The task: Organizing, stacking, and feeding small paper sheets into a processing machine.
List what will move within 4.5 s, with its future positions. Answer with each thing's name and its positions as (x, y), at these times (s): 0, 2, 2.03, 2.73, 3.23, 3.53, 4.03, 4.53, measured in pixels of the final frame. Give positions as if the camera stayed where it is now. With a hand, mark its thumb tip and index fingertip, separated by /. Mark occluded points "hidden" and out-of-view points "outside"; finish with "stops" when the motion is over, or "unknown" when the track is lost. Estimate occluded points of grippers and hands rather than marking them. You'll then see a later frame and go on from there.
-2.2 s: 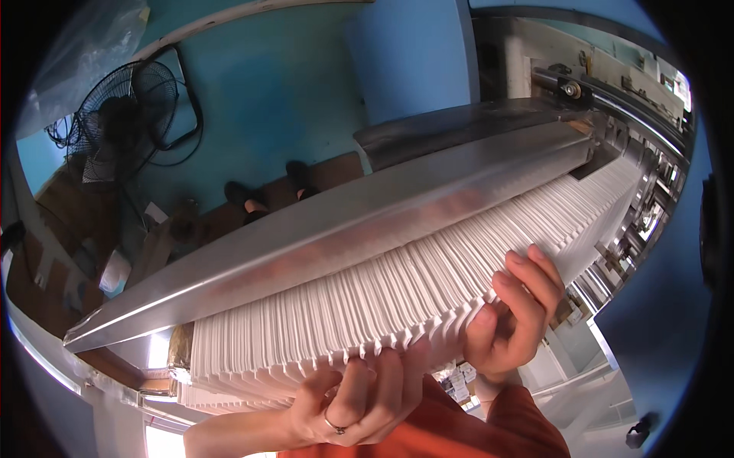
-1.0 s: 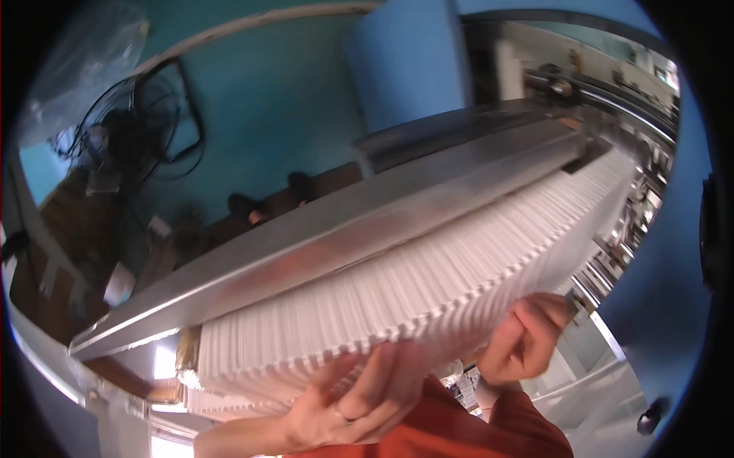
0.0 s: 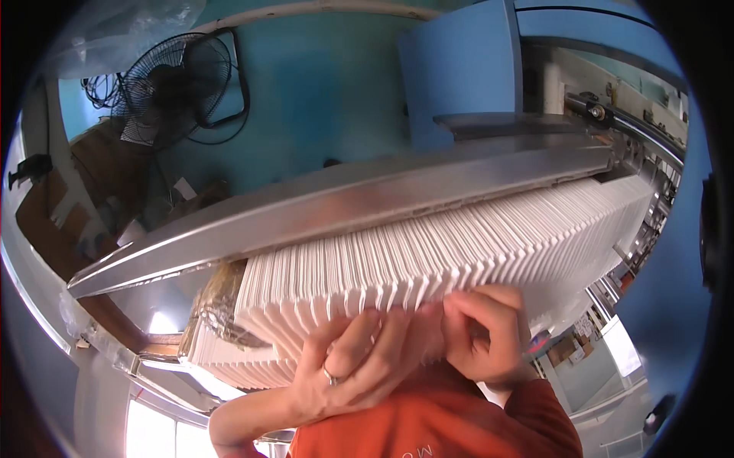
metal wrench: hidden hidden hidden hidden (639, 288) (630, 272) (639, 297) (642, 290)
left hand: (390, 340)/(417, 324) (523, 283)/(519, 273) (522, 284)/(518, 275) (559, 280)/(556, 272) (630, 295)/(622, 293) (632, 295)/(622, 296) (631, 297)/(624, 289) (632, 293)/(629, 290)
right hand: (448, 304)/(456, 293) (560, 267)/(561, 262) (565, 251)/(566, 248) (617, 234)/(611, 233) (644, 287)/(647, 289) (628, 267)/(636, 281) (648, 292)/(647, 302) (648, 292)/(650, 289)

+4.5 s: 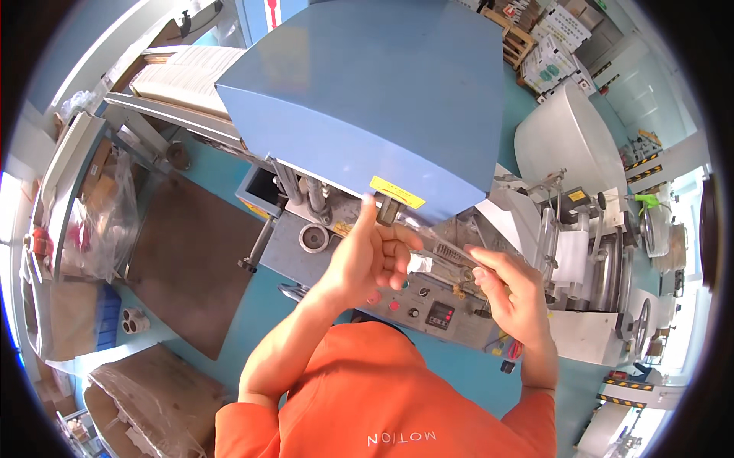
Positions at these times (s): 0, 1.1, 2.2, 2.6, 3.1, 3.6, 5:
metal wrench: (442, 243) (413, 219) (370, 247) (385, 258) (374, 253) (367, 247) hidden
left hand: (379, 200)/(397, 239) (373, 204)/(391, 229) (359, 242)/(363, 247) (352, 240)/(368, 251) (353, 237)/(362, 249) (349, 238)/(357, 250) (296, 333)/(299, 323)
right hand: (481, 270)/(476, 252) (460, 260)/(444, 234) (387, 264)/(377, 247) (392, 270)/(394, 262) (388, 264)/(382, 253) (382, 265)/(369, 250) outside

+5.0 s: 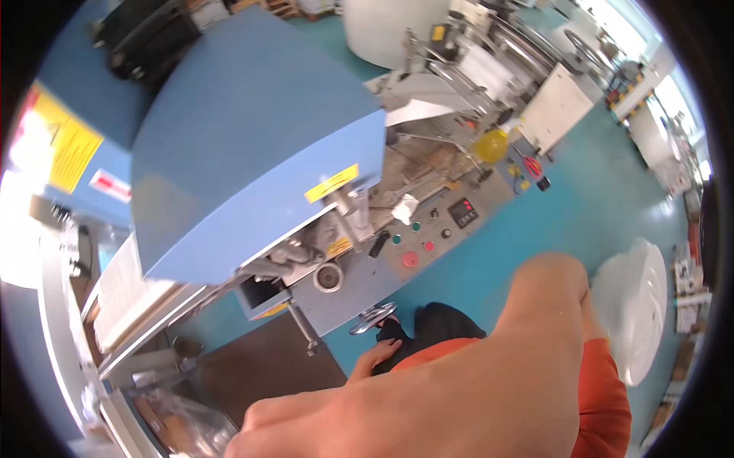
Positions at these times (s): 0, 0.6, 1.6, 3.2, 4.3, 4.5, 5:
long row of folded white paper sheets: hidden hidden hidden (142, 437) (127, 430) (132, 434) (143, 442)
left hand: (398, 344)/(391, 337) (392, 383)/(379, 386) unknown

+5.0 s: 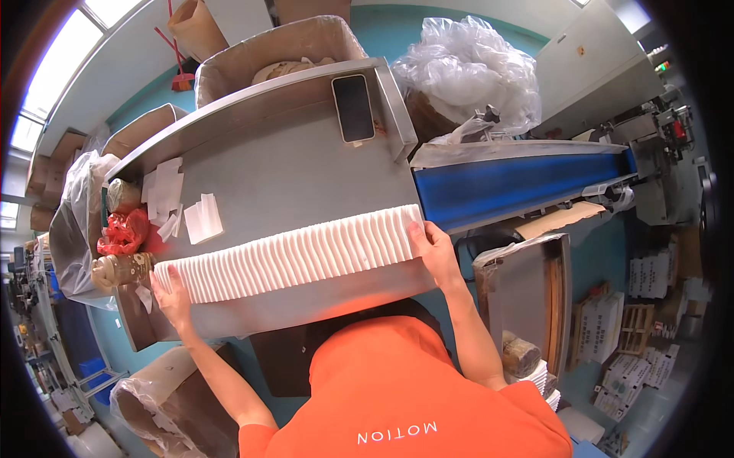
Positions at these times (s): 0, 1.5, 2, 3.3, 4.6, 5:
long row of folded white paper sheets: (292, 256) (301, 257) (309, 253) (310, 251) (308, 252) (318, 249)
left hand: (168, 268)/(149, 269) (195, 259)/(174, 263) (197, 262)/(175, 265) (204, 264)/(182, 268) (213, 263)/(189, 265) (219, 261)/(195, 262)
right hand: (412, 226)/(408, 226) (406, 222)/(405, 221) (414, 220)/(411, 219) (412, 236)/(403, 233) (398, 220)/(397, 220) (422, 211)/(410, 215)

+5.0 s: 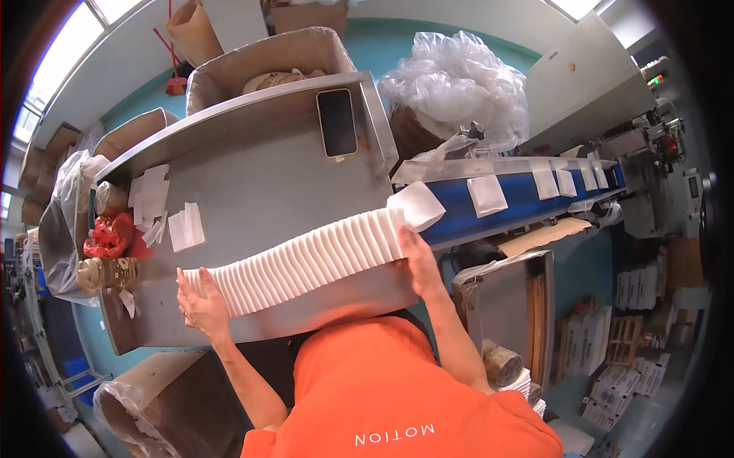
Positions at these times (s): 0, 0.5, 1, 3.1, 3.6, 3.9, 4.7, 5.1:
long row of folded white paper sheets: (298, 263) (298, 266) (294, 267) (295, 257) (299, 255) (304, 256) (315, 251) (303, 256)
left hand: (201, 271)/(177, 270) (200, 271)/(177, 271) (206, 272)/(182, 269) (217, 267)/(189, 258) (228, 264)/(198, 256) (232, 264)/(203, 255) (239, 265)/(208, 256) (242, 264)/(209, 256)
right hand: (403, 228)/(392, 231) (417, 232)/(410, 227) (404, 246)/(397, 240) (387, 247)/(379, 243) (389, 250)/(382, 246) (372, 239)/(365, 236) (411, 228)/(400, 225) (390, 250)/(381, 245)

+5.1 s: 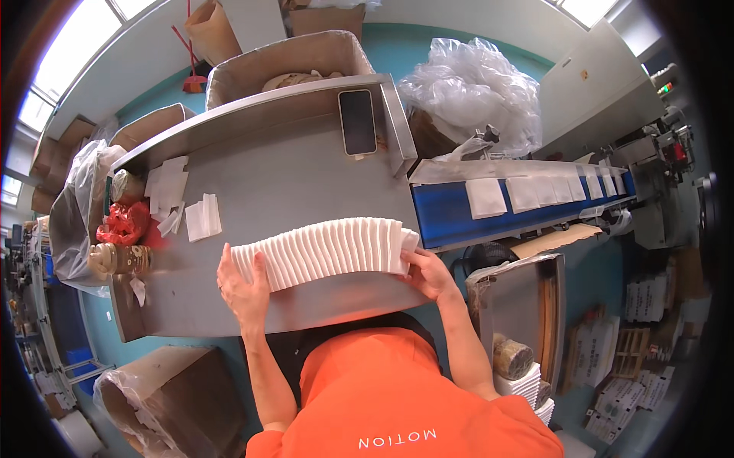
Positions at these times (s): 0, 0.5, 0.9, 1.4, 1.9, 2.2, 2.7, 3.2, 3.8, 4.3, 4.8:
folded white paper sheet: hidden hidden hidden hidden hidden hidden (408, 244) (533, 175) stops
folded white paper sheet: hidden hidden hidden hidden hidden hidden hidden (400, 243) (473, 200) stops
folded white paper sheet: hidden hidden hidden hidden hidden hidden hidden hidden (406, 243) (451, 204) (451, 204)
folded white paper sheet: hidden hidden hidden hidden hidden hidden hidden hidden hidden (399, 238) (457, 200)
left hand: (258, 255)/(225, 246) (264, 253)/(229, 243) (266, 253)/(232, 241) (267, 255)/(233, 242) (266, 253)/(233, 240) (267, 253)/(235, 240) (268, 252)/(236, 237) (271, 248)/(239, 235) (238, 251)/(231, 245) (245, 247)/(242, 240) (271, 245)/(235, 231)
right hand: (405, 247)/(397, 243) (424, 221)/(419, 219) (403, 202)/(398, 206) (388, 199)/(398, 193) (427, 240)/(440, 224) (421, 259)/(421, 245) (404, 242)/(394, 241) (403, 236)/(386, 238) (401, 245)/(392, 243) (395, 241)/(387, 240) (397, 235)/(384, 232)

